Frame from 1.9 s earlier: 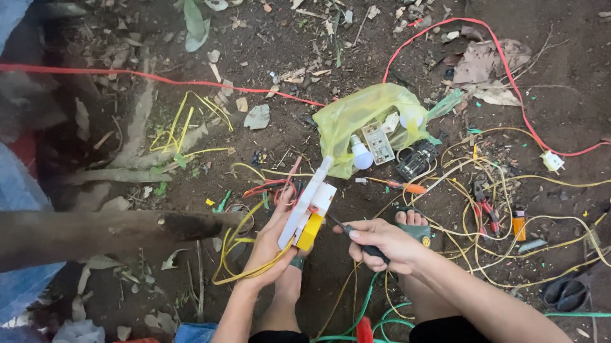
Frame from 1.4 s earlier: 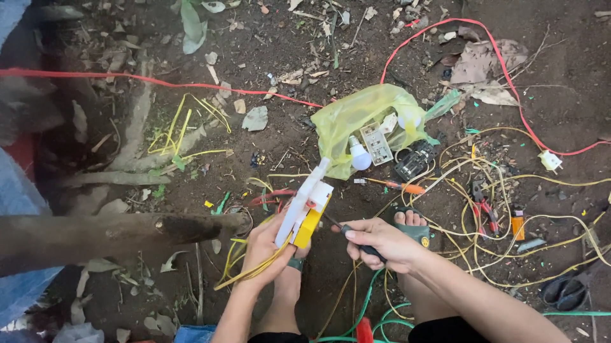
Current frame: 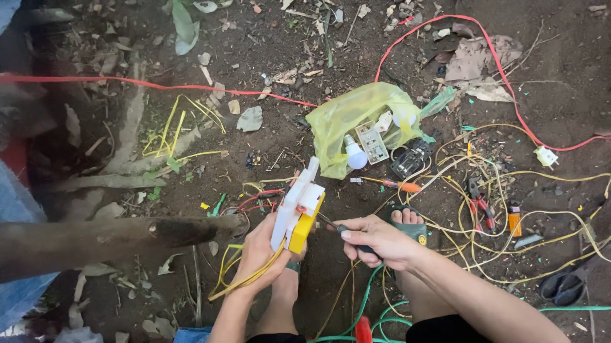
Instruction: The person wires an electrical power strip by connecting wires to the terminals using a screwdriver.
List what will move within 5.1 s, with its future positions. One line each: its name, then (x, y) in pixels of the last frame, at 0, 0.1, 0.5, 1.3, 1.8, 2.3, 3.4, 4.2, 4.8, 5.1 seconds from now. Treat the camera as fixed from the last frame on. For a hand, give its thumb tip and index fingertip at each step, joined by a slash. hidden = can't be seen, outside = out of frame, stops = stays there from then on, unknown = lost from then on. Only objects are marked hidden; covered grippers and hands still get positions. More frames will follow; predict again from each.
right hand: (345, 234)/(328, 228) (344, 234)/(328, 228) (348, 239)/(339, 215) (349, 239)/(339, 220) (352, 242)/(333, 227) (356, 239)/(342, 215) (350, 238)/(343, 215) (351, 236)/(339, 220) stops

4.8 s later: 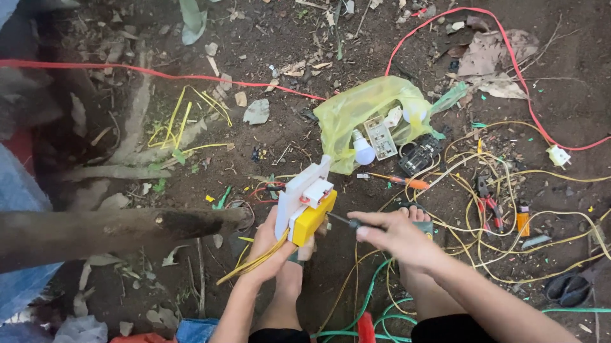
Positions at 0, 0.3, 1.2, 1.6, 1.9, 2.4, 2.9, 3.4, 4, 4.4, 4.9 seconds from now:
right hand: (362, 234)/(351, 217) (359, 236)/(348, 217) (356, 232)/(350, 208) (353, 234)/(348, 209) (362, 219)/(345, 218) (359, 226)/(349, 210) (357, 228)/(353, 208) (364, 235)/(372, 223) (365, 243)/(373, 221) (372, 247)/(358, 228) (367, 235)/(353, 220)

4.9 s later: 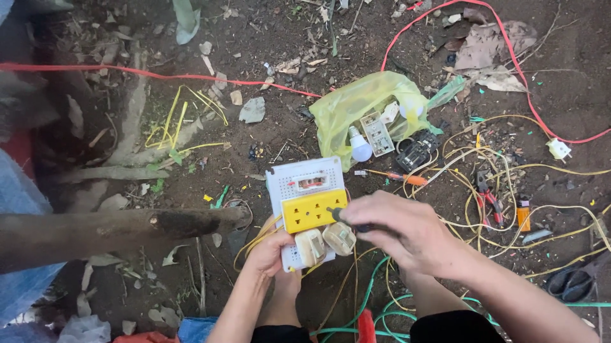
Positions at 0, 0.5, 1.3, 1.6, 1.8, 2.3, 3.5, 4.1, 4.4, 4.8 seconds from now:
white power strip board with yellow socket and attached wires: (310, 212) (303, 205) (302, 209) (305, 209) (305, 209) (303, 206) (297, 205) (294, 205) (297, 207) (299, 208)
black-handled screwdriver: (347, 218) (342, 212) (338, 211) (343, 217) (337, 213) (339, 207) hidden (328, 218) (333, 214) (325, 217)
left hand: (294, 246)/(304, 208) (293, 239)/(298, 206) (295, 245)/(298, 211) (297, 246)/(301, 211) (296, 245)/(297, 210) (291, 244)/(297, 208) (283, 246)/(295, 208) (280, 245)/(287, 208) (283, 241)/(295, 221) (285, 242)/(293, 215)
right hand: (364, 238)/(350, 223) (346, 234)/(339, 215) (354, 226)/(341, 228) (345, 229)/(328, 220) (346, 231)/(333, 226) (338, 231)/(332, 216) (333, 234)/(314, 226) (330, 234)/(317, 207) (338, 234)/(330, 209) (329, 236)/(323, 214)

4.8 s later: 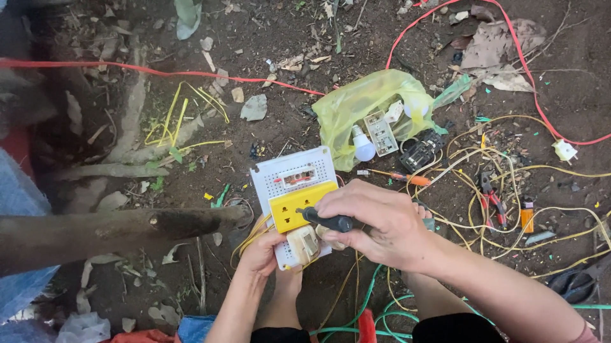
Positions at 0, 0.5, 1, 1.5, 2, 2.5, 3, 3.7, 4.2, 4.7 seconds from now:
black-handled screwdriver: (326, 218) (324, 221) (319, 222) (323, 230) (326, 214) (362, 208) (358, 216) (345, 215) stops
right hand: (330, 237)/(324, 216) (322, 237)/(318, 218) (322, 232)/(313, 221) (320, 238)/(300, 230) (347, 224)/(328, 217) (374, 224)/(367, 204) (359, 239)/(361, 212) (369, 231)/(351, 225) (360, 228)/(344, 221) (362, 226)/(339, 220)

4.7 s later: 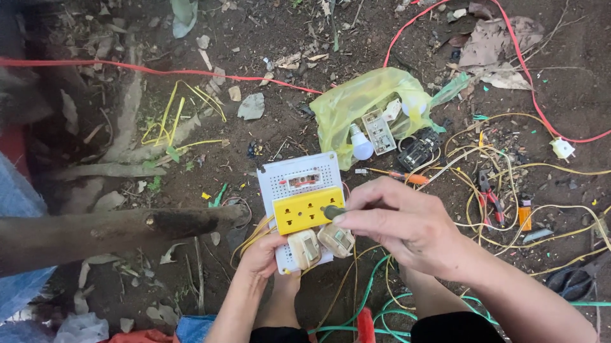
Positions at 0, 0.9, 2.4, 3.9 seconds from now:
black-handled screwdriver: (342, 213) (342, 226) (344, 218) (343, 219)
right hand: (362, 226)/(339, 220) (360, 253)/(347, 235) (357, 242)/(342, 228) (353, 249)/(343, 226)

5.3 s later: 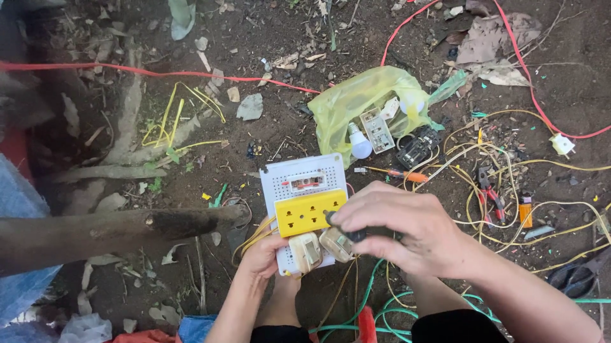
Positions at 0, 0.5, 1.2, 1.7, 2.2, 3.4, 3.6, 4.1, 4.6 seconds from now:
white power strip board with yellow socket and attached wires: (308, 212) (308, 211) (318, 175) (309, 168) stops
black-handled screwdriver: (346, 227) (342, 220) (346, 174) (325, 172) (323, 169) hidden hidden hidden hidden
left hand: (290, 245)/(304, 208) (290, 243)/(303, 206) (308, 185)/(300, 186) (324, 181)/(327, 165) (329, 176)/(330, 171) (322, 177)/(323, 176) (324, 177)/(325, 174) (326, 178)/(323, 174) (323, 173)/(319, 176)
right hand: (357, 255)/(348, 229) (360, 242)/(343, 224) (353, 181)/(349, 176) (315, 179)/(320, 168) (323, 172)/(334, 168) (316, 177)/(326, 172) (320, 173)/(327, 169) (316, 173)/(324, 169) (310, 170)/(319, 172)

